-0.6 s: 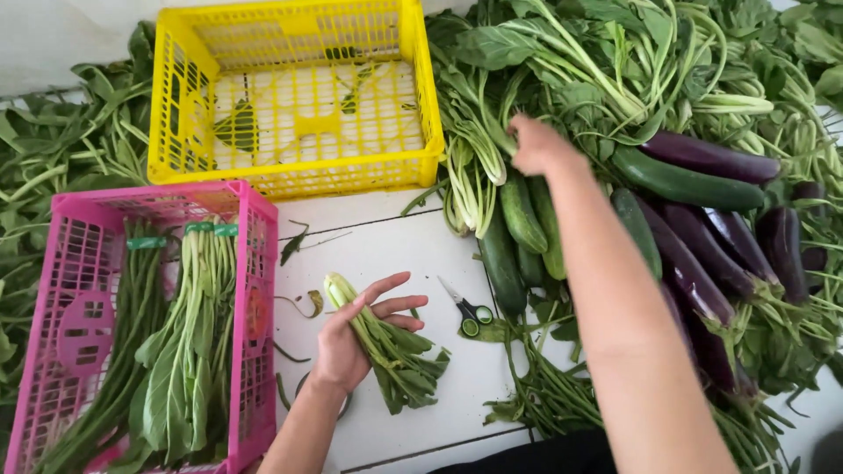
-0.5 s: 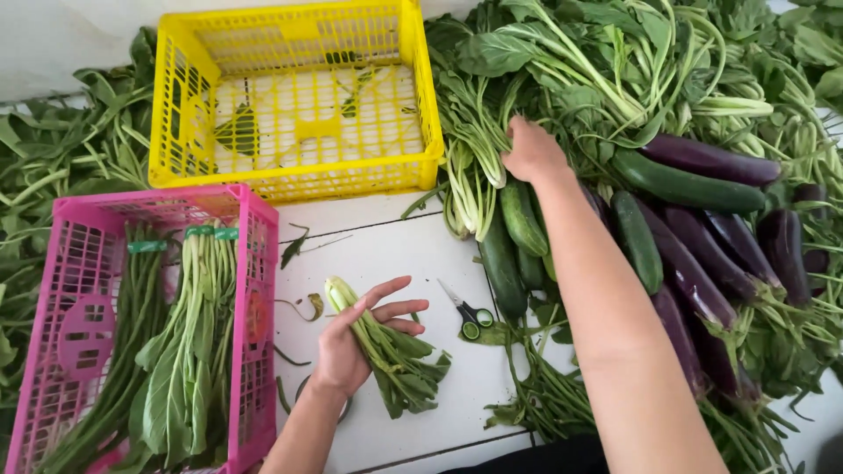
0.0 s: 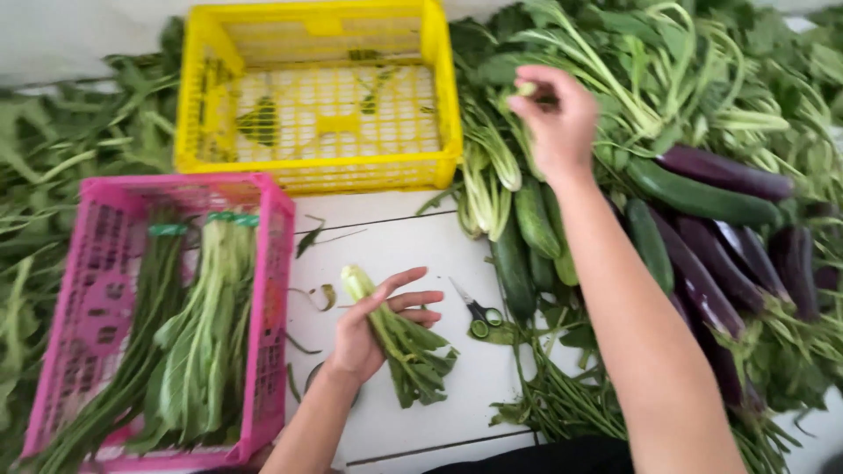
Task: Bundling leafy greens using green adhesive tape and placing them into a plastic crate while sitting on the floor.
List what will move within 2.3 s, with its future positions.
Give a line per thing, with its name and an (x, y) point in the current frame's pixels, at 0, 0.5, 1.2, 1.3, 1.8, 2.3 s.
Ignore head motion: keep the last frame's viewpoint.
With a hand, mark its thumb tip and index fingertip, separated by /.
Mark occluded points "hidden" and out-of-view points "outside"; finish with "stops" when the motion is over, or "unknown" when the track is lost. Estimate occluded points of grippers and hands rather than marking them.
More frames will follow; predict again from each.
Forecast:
bunch of leafy greens: (398, 337) (384, 356) (378, 382) (378, 387) (381, 389) (391, 377)
single leafy green stalk: (529, 132) (450, 338) hidden hidden hidden hidden
left hand: (381, 287)/(421, 269) (338, 288)/(417, 268) (353, 312)/(397, 287) (350, 313)/(395, 290) (383, 320)/(403, 297) (385, 306)/(385, 302)
right hand: (512, 100)/(517, 72) (414, 266)/(415, 245) (383, 335)/(380, 315) (383, 339)/(379, 320) (404, 351)/(394, 325) (420, 332)/(419, 303)

